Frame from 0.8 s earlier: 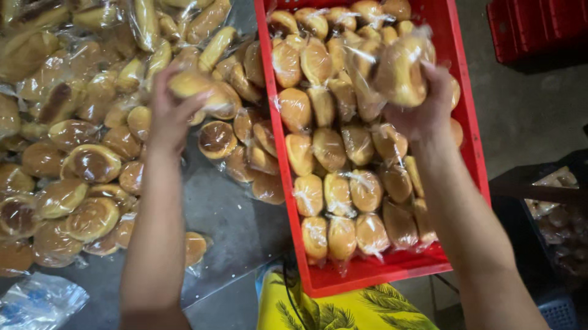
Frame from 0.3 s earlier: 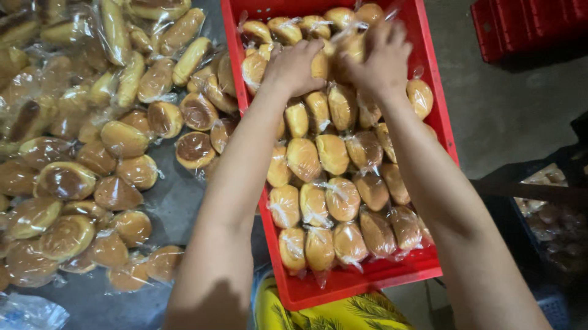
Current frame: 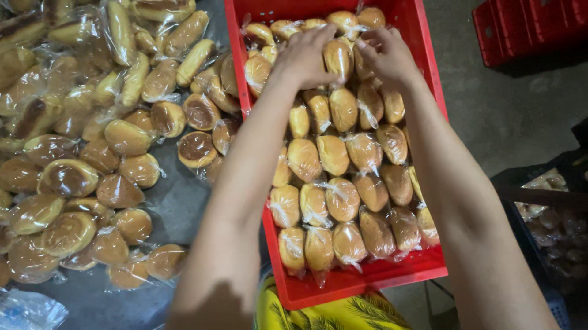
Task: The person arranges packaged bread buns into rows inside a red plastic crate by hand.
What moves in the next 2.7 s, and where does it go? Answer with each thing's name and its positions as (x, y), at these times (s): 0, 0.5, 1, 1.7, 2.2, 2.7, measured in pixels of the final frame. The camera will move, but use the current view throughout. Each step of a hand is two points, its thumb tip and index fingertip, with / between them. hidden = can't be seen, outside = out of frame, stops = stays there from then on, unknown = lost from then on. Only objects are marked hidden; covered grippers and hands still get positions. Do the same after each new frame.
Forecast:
wrapped golden bun: (337, 60) (319, 60) stops
wrapped golden bread buns: (365, 60) (338, 55) (346, 53) stops
wrapped round bun with dark brown base: (197, 148) (197, 148) (195, 145) (289, 212) (418, 175) (442, 157)
wrapped round golden bun: (127, 138) (127, 138) (127, 138) (116, 151) (265, 49) (419, 57)
left hand: (336, 85)/(331, 28) (278, 102)/(269, 76) (203, 152)/(181, 145) (136, 154)/(109, 137) (252, 60)/(232, 14) (411, 77)/(411, 37)
right hand: (358, 46)/(367, 32) (334, 63)/(345, 39) (238, 154)/(227, 130) (298, 218)/(288, 183) (430, 176)/(421, 145) (448, 158)/(452, 125)

